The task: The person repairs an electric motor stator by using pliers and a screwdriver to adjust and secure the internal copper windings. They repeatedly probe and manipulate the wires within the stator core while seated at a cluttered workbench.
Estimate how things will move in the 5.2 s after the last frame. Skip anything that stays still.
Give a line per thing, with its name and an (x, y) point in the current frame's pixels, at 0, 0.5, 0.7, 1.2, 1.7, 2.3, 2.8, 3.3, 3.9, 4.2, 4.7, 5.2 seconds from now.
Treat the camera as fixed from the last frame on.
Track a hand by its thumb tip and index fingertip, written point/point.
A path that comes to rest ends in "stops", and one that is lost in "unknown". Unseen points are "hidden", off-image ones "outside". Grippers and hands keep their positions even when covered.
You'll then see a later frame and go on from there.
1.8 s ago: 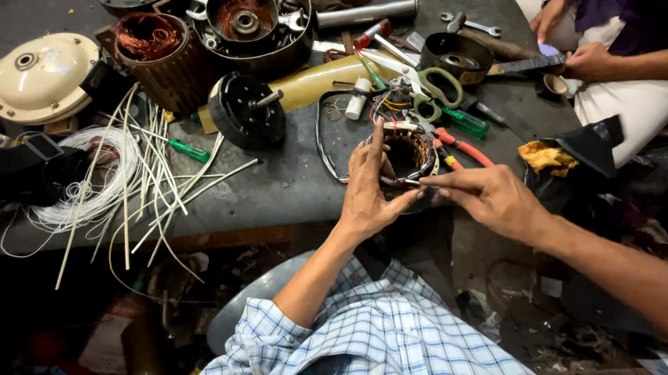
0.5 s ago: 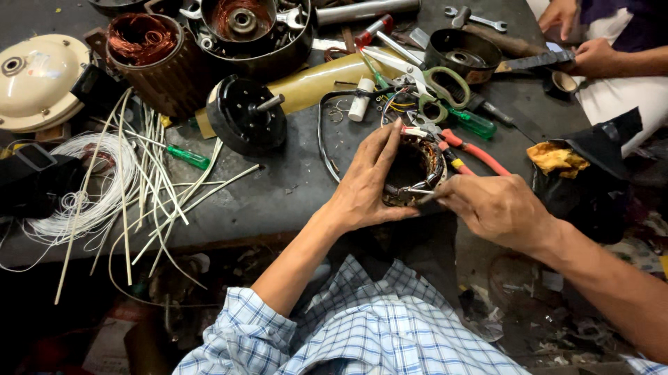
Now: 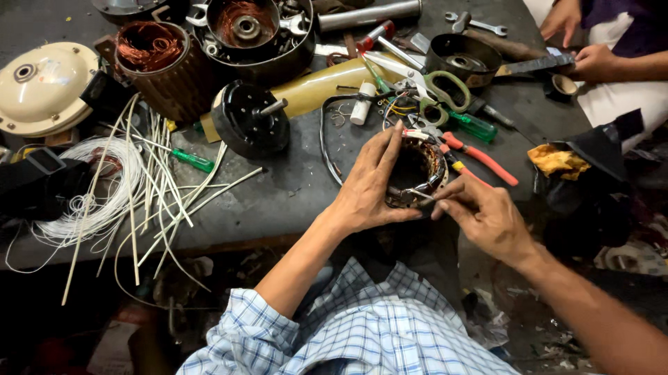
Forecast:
yellow-handled screwdriver: (436, 200) (436, 212) (450, 219) (428, 226) (413, 223) (389, 237) (450, 211) (451, 213) (453, 208) (459, 195) (474, 196) (465, 198)
left hand: (417, 217)/(398, 123) (409, 216)/(402, 122) (407, 218)/(403, 120) (407, 221)/(398, 121) (405, 220)/(396, 123) (405, 218)/(395, 126) (410, 192)/(425, 143) (418, 191)/(428, 134) (417, 194)/(434, 142) (417, 202)/(432, 147) (415, 191)/(434, 141) (417, 180)/(440, 140)
right hand: (443, 204)/(440, 198) (440, 214)/(442, 204) (455, 228)/(453, 213) (425, 242)/(425, 237) (402, 242)/(396, 241) (382, 261)/(374, 251) (419, 195)/(427, 184) (423, 197)/(432, 192) (422, 202)/(432, 198) (424, 195)/(435, 193) (440, 188)/(441, 175) (428, 205)/(435, 199)

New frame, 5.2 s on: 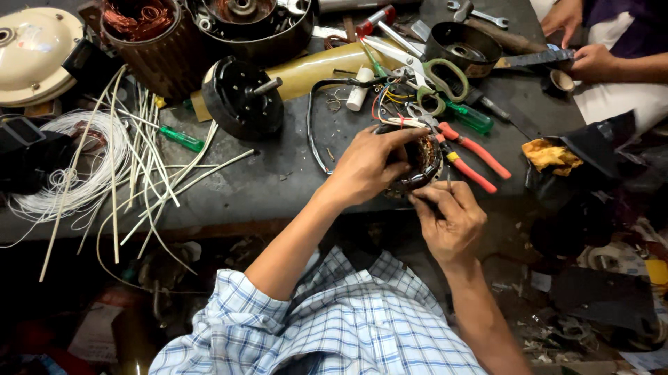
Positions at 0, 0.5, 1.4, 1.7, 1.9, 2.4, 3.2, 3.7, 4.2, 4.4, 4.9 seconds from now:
yellow-handled screwdriver: (449, 187) (454, 184) (462, 196) (451, 199) (443, 199) (439, 191) (448, 194) (445, 197) (462, 185) (451, 184) (440, 197)
left hand: (402, 169)/(427, 128) (402, 167)/(420, 123) (407, 172)/(418, 125) (408, 180)/(418, 122) (408, 172)/(417, 118) (401, 167)/(419, 124) (402, 165)/(417, 120) (402, 164)/(417, 120) (403, 160)/(420, 118) (400, 162)/(422, 118) (392, 161)/(415, 110)
right hand: (412, 194)/(419, 188) (414, 191)/(422, 186) (430, 189)/(434, 181) (413, 195)/(424, 185) (411, 193)/(418, 187) (405, 197)/(412, 192) (416, 196)/(425, 191) (417, 195)/(427, 189) (427, 196)/(459, 146) (405, 199)/(435, 139) (401, 195)/(422, 164)

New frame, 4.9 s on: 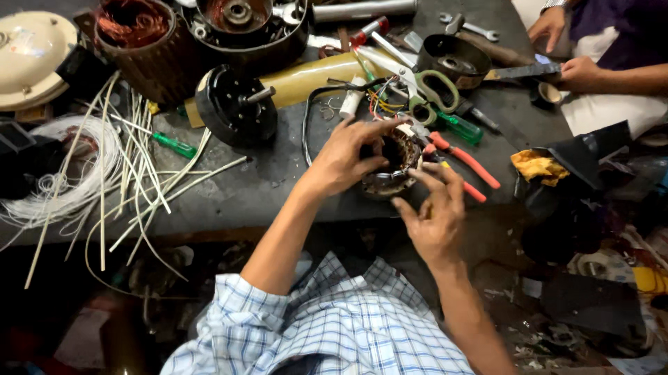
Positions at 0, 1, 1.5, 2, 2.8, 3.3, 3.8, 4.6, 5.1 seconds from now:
yellow-handled screwdriver: (430, 203) (426, 176) (436, 180) (417, 189) (421, 192) (412, 186) (417, 181) (400, 159) (391, 176)
left hand: (383, 167)/(406, 118) (379, 164)/(407, 122) (389, 173)/(375, 106) (402, 195)/(344, 122) (398, 190)/(338, 122) (397, 189)/(334, 123) (397, 190)/(341, 121) (391, 187)/(344, 122) (390, 199)/(342, 123)
right hand: (392, 201)/(412, 171) (400, 190)/(406, 184) (408, 193)/(417, 181) (430, 205)/(420, 186) (431, 207)/(408, 187) (412, 197)/(397, 179) (417, 188)/(412, 173) (366, 128)/(379, 127) (353, 147)/(360, 131)

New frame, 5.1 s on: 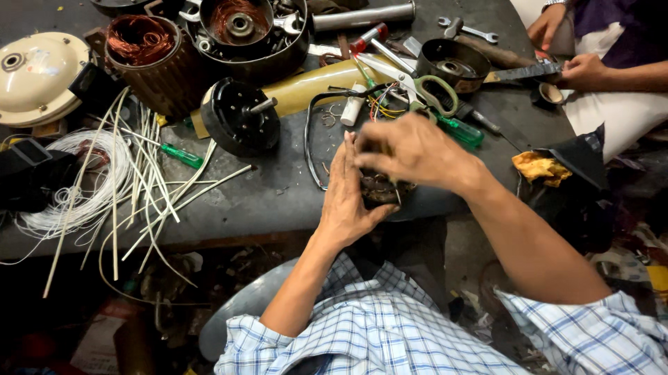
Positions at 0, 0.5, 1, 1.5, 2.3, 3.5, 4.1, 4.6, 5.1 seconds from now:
motor stator with copper windings: (383, 172) (381, 182) (383, 177) (393, 174) (395, 173) (391, 169) (390, 169) (396, 171) (399, 169)
yellow-handled screwdriver: (396, 187) (401, 167) (421, 185) (474, 200) (439, 213) (593, 216) (589, 187) (578, 167) (458, 227)
black plastic bag with yellow-orange contents: (559, 165) (559, 165) (559, 165) (559, 165) (559, 165) (559, 165) (564, 162) (543, 153) (546, 148)
left hand: (395, 208)/(346, 135) (389, 211)/(366, 137) (398, 204)/(379, 139) (400, 209)/(386, 140) (399, 205)/(385, 138) (397, 199)/(381, 133) (396, 200)/(380, 134) (401, 203)/(387, 139) (405, 202)/(390, 137)
right hand: (357, 160)/(364, 144) (382, 172)/(384, 153) (434, 172)/(408, 189) (465, 180)/(453, 180) (407, 202)/(427, 188) (549, 211)/(617, 167) (550, 194)/(579, 151) (552, 175)/(565, 135) (434, 219)/(443, 195)

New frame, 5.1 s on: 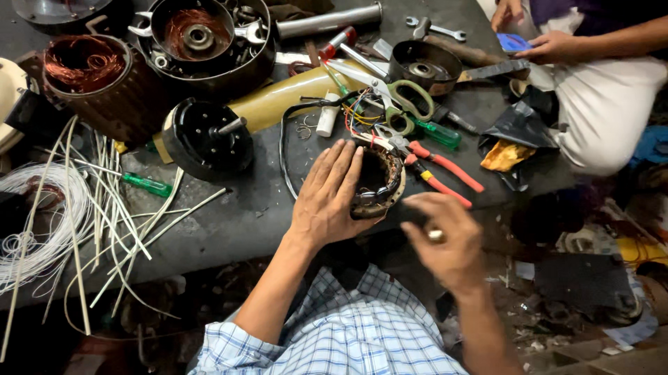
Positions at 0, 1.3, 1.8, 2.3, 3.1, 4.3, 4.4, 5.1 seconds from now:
motor stator with copper windings: (371, 179) (371, 174) (371, 180) (367, 181) (360, 177) (370, 178) (364, 182) (343, 167)
yellow-handled screwdriver: (434, 233) (430, 222) (428, 229) (410, 221) hidden hidden hidden (366, 202)
left hand: (380, 212)/(358, 148) (358, 176)/(396, 125) (362, 175)/(368, 110) (352, 148)/(333, 94) (310, 194)/(304, 159) (344, 211)/(343, 164) (346, 201)/(342, 153) (337, 173)/(305, 109)
right hand: (410, 227)/(417, 202) (403, 207)/(409, 200) (409, 220)/(409, 204) (393, 209)/(389, 191) (369, 199)/(367, 185) (368, 183)/(368, 171) (371, 197)/(372, 185) (345, 180)/(346, 171)

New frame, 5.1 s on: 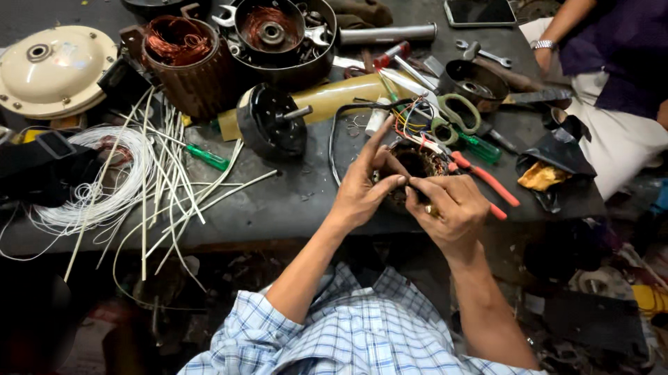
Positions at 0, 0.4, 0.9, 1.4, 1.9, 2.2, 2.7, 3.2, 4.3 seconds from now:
motor stator with copper windings: (412, 175) (434, 184) (433, 190) (434, 190) (440, 191) (438, 189) stops
yellow-handled screwdriver: (430, 209) (448, 221) (541, 209) (471, 166) stops
left hand: (404, 181)/(390, 119) (426, 188)/(402, 126) (419, 197)/(421, 148) (417, 199)/(425, 150) (424, 210)/(435, 158) (424, 208)/(435, 156) (440, 210)/(446, 157) (450, 213)/(452, 159) (458, 206)/(470, 153)
right hand: (411, 188)/(416, 179) (427, 192)/(435, 191) (516, 196)/(536, 175) (481, 166)/(482, 141) (490, 215)/(504, 185) (489, 212)/(504, 188) (451, 221)/(462, 210) (464, 207)/(471, 190) (486, 215)/(481, 204)

